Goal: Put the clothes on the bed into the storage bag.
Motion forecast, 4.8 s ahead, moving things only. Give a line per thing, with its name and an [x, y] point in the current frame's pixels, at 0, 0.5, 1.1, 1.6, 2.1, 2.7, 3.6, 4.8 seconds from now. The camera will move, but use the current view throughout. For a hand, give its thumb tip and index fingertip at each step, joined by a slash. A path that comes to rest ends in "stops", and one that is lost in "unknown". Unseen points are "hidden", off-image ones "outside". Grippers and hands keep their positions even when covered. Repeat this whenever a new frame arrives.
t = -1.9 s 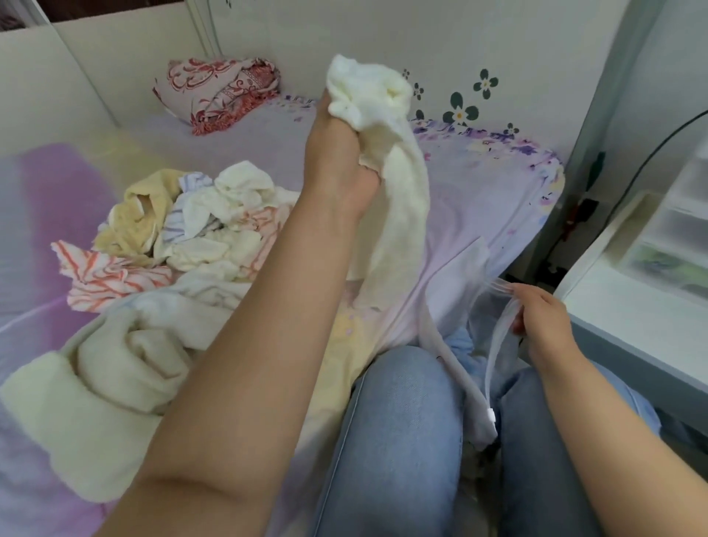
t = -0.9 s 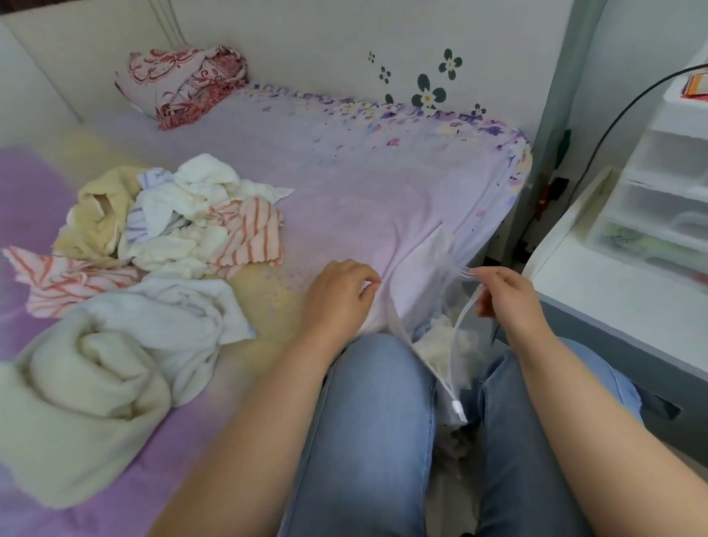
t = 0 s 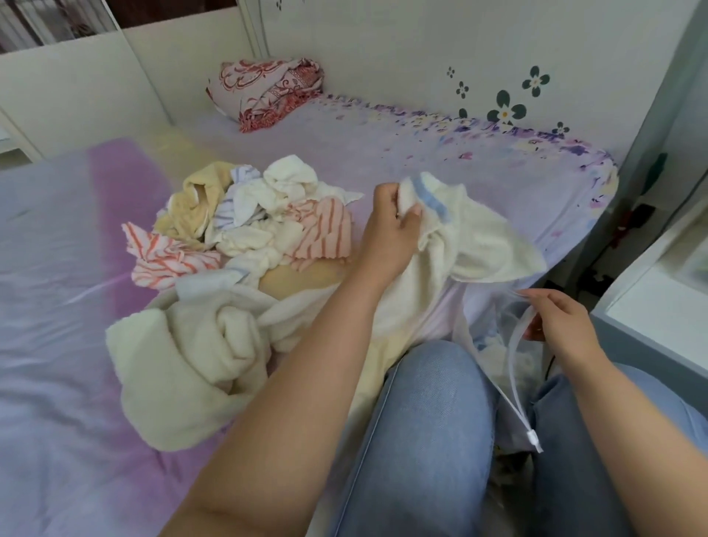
clear zip storage bag: [500, 360] [512, 359] [510, 371] [532, 363] [538, 396] [517, 356] [501, 358] [508, 365]
white towel with blue stripe: [426, 255] [392, 319] [508, 159] [468, 299] [548, 326] [520, 372] stops
large cream towel: [188, 365] [188, 365] [188, 365] [188, 365] [188, 365] [188, 365] [200, 374] [492, 214]
left hand: [414, 209]/[408, 200] [342, 300]/[357, 276] [442, 74]/[456, 17] [457, 303]/[441, 271] [552, 310]/[541, 280] [462, 308]/[441, 309] [294, 347]/[283, 327] [446, 186]/[423, 151]
right hand: [531, 294]/[517, 297] [534, 296]/[517, 297] [564, 294]/[546, 291] [595, 297]/[576, 294] [596, 298]/[581, 294] [581, 307]/[573, 292] [500, 309]/[494, 297] [550, 306]/[547, 293]

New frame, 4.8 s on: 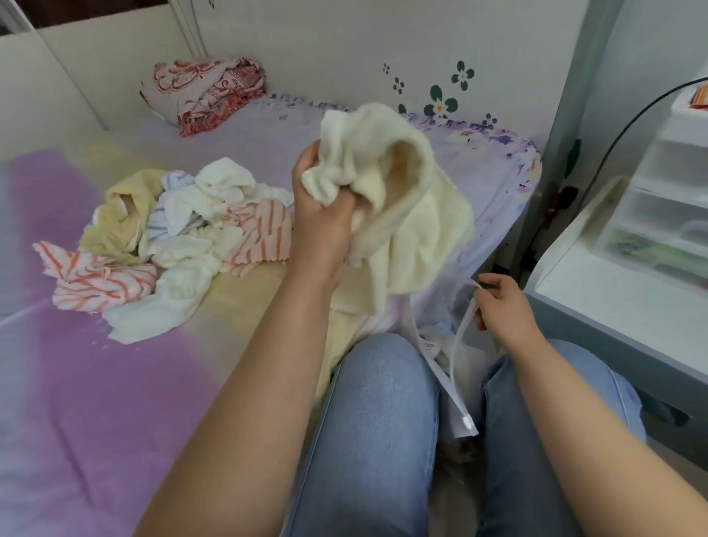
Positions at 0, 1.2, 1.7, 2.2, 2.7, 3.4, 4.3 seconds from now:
clear zip storage bag: [448, 349] [489, 382] [490, 381] [483, 383] [468, 370] [462, 349] [436, 331]
large cream towel: [393, 205] [474, 319] [475, 327] [456, 315] [457, 292] [454, 330] [454, 330]
left hand: [361, 181]/[337, 147] [461, 316]/[449, 297] [468, 331]/[466, 314] [445, 298]/[443, 286] [419, 289]/[413, 309] [401, 281]/[410, 258] [315, 245]/[311, 245]
right hand: [480, 289]/[478, 276] [545, 285]/[533, 277] [517, 252]/[525, 270] [457, 343]/[460, 299] [441, 345]/[440, 303] [504, 279]/[492, 274] [447, 276]/[445, 303]

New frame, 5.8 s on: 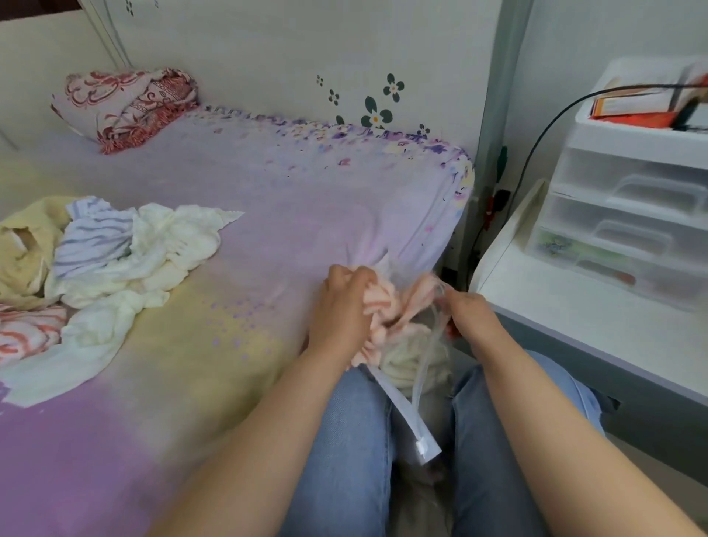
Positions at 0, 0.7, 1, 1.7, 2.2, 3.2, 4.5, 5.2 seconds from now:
clear zip storage bag: [418, 387] [393, 367] [372, 367] [367, 359] [385, 383] [407, 388] stops
orange striped cloth: [387, 310] [394, 356] [394, 356] [394, 356] [394, 356] hidden hidden hidden
small white cloth: [171, 235] [171, 235] [171, 235] [177, 238] [319, 266] [388, 372] hidden hidden
long white cloth: [72, 349] [72, 349] [72, 349] [72, 349] [72, 349] [72, 349] [72, 349] [81, 318]
left hand: [362, 305]/[374, 282] [353, 276]/[367, 280] [225, 290]/[224, 274] [200, 268]/[199, 257] [322, 256]/[329, 260] [323, 334]/[326, 372] [120, 326]/[29, 298] [110, 322]/[101, 313]
right hand: [438, 292]/[438, 312] [430, 288]/[424, 316] [400, 291]/[409, 319] [395, 292]/[401, 317] [305, 307]/[322, 235] [461, 323]/[465, 304] [165, 321]/[172, 256] [134, 306]/[129, 287]

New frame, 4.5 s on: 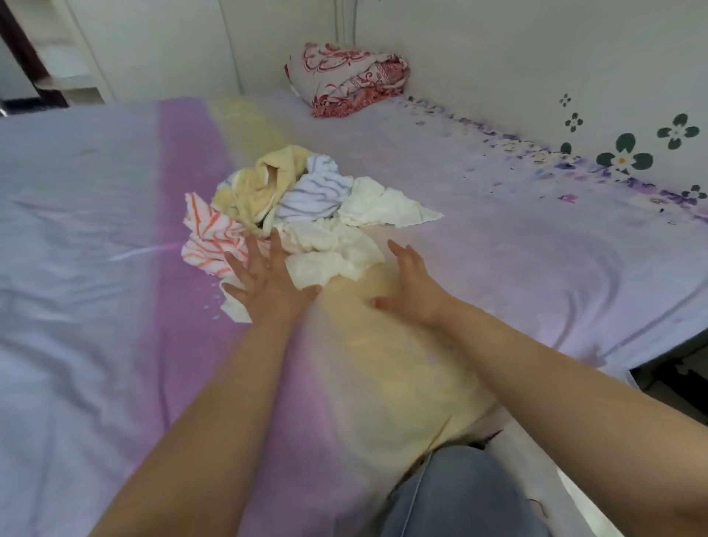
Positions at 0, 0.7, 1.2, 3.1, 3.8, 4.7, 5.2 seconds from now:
clear zip storage bag: [537, 476] [537, 476] [537, 476] [537, 476] outside outside [640, 526]
cream cloth: [326, 238] [323, 239] [452, 278] outside [619, 435] [604, 479] outside
long white cloth: [310, 271] [302, 266] [424, 318] [570, 417] [536, 508] [549, 512] outside
orange striped cloth: [212, 238] [246, 256] [328, 278] [364, 290] stops
left hand: [321, 286]/[272, 233] [312, 277]/[301, 264] [430, 333]/[402, 268] [571, 348]/[518, 331] [534, 408]/[527, 416] [540, 414]/[535, 433] [678, 395]/[692, 367]
right hand: [367, 302]/[390, 242] [334, 272]/[332, 251] [448, 304]/[477, 297] outside [602, 532]/[599, 509] outside/[582, 519] outside

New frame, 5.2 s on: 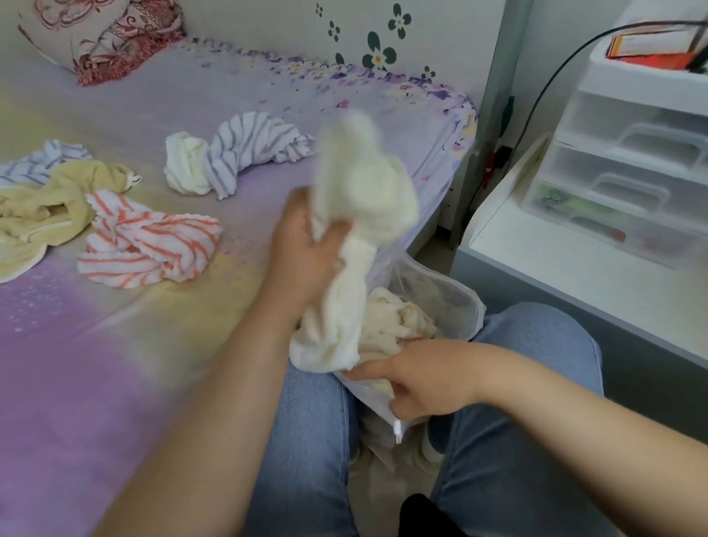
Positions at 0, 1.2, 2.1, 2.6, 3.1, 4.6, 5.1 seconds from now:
clear zip storage bag: [415, 327] [392, 360] [375, 359] [402, 354] [404, 365] stops
long white cloth: [352, 238] [377, 340] stops
orange striped cloth: [147, 244] [147, 244] [164, 246] [430, 171] [383, 330] [365, 306] [365, 306]
blue striped cloth: [254, 144] [254, 144] [254, 144] [254, 144] [254, 144] [254, 144] [241, 160]
left hand: [343, 219]/[342, 196] [319, 285]/[319, 277] [208, 245]/[189, 244] [322, 263]/[303, 260] [326, 278]/[333, 288] [228, 239]/[220, 222] [228, 250]/[225, 238]
right hand: [389, 400]/[335, 367] [390, 336]/[388, 334] [242, 296]/[229, 201] [406, 173]/[415, 116] [395, 387]/[372, 313] [301, 216]/[305, 210] [232, 161]/[254, 145]

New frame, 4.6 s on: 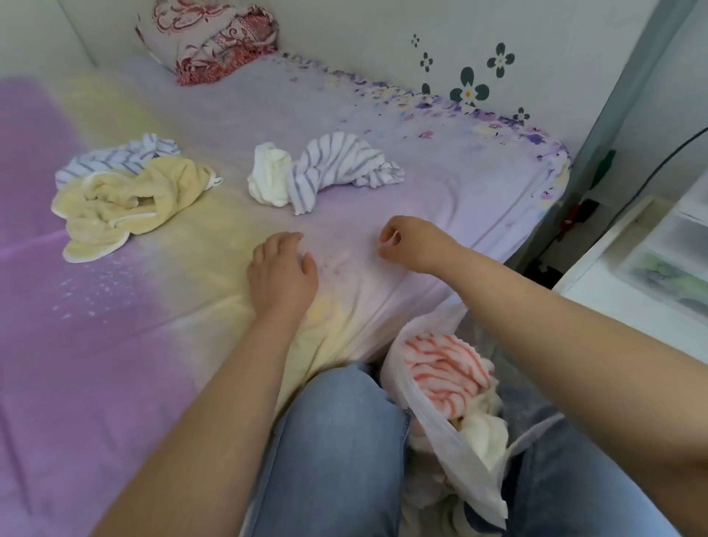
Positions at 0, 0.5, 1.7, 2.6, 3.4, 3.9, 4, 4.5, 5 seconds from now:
clear zip storage bag: [456, 421] [456, 421] [465, 419] [458, 436] [432, 409] hidden hidden hidden hidden
blue striped cloth: [341, 163] [323, 179] [454, 397] [465, 415] hidden hidden hidden hidden hidden
yellow cloth with white trim: [131, 203] [131, 203] [131, 203] [131, 203] [131, 203] [142, 199] [142, 199] [196, 224] [203, 223]
blue striped cloth: [116, 158] [116, 158] [116, 158] [116, 158] [116, 158] [116, 158] [116, 158] [118, 165] [135, 168]
left hand: [304, 260]/[298, 241] [300, 270]/[297, 256] [414, 360]/[395, 382] [404, 372]/[382, 387] [209, 278]/[195, 253] [148, 232]/[110, 205] [155, 223]/[143, 219] [137, 193]/[136, 194] [167, 169]/[179, 188]
right hand: [382, 249]/[385, 243] [317, 180]/[338, 166] [479, 412]/[459, 362] [451, 438]/[414, 375] [255, 269]/[248, 243] [251, 223]/[262, 191] [255, 217]/[268, 190] [251, 200]/[256, 192] [259, 204]/[258, 200]

